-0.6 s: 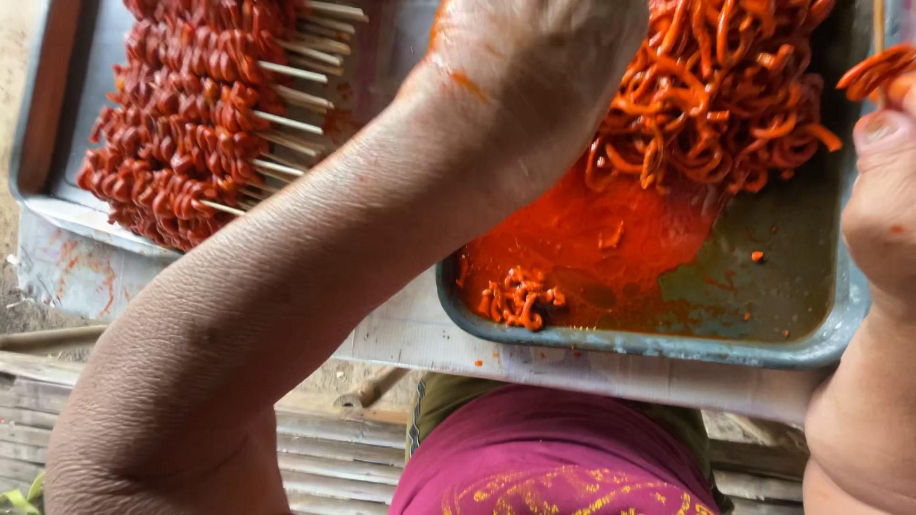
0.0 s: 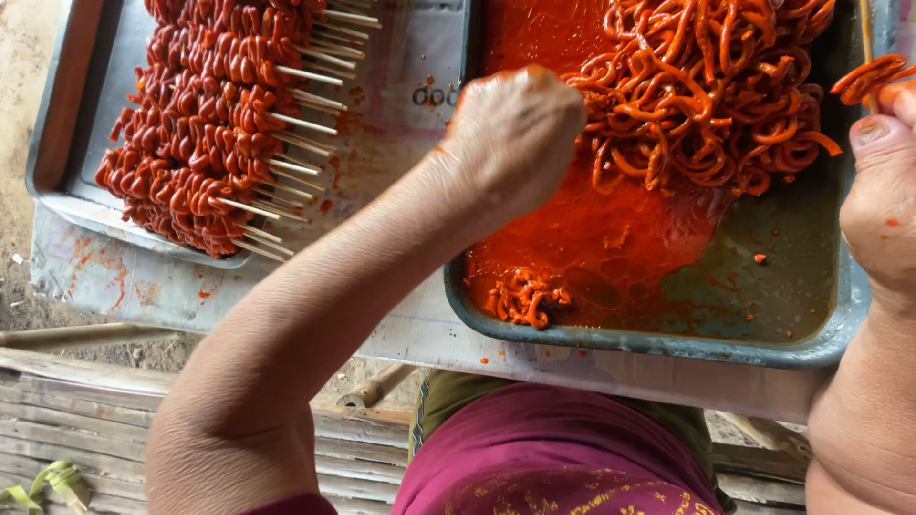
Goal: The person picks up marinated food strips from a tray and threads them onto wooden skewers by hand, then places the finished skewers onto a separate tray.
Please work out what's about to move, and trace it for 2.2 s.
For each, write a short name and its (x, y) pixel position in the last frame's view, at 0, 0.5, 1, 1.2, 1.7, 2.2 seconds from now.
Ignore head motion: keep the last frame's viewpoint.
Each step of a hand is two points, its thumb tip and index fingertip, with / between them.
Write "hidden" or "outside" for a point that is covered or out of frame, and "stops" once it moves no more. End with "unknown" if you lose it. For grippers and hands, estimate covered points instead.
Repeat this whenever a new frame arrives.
partly threaded wooden skewer: (869, 76) (858, 82) (845, 89) (749, 136) (680, 167) (677, 169)
marinated orange food strip: hidden (578, 104) (530, 65) (559, 86) (550, 85) (550, 100)
left hand: (531, 132)/(537, 130) (568, 122)/(561, 122) outside/(567, 19) (572, 67)/(573, 47) (532, 72)/(565, 73) (545, 79)/(580, 85)
right hand: (889, 140)/(866, 123) (881, 153)/(861, 132) (847, 147)/(836, 134) (776, 163)/(782, 160) (705, 184)/(707, 177) (701, 183)/(706, 184)

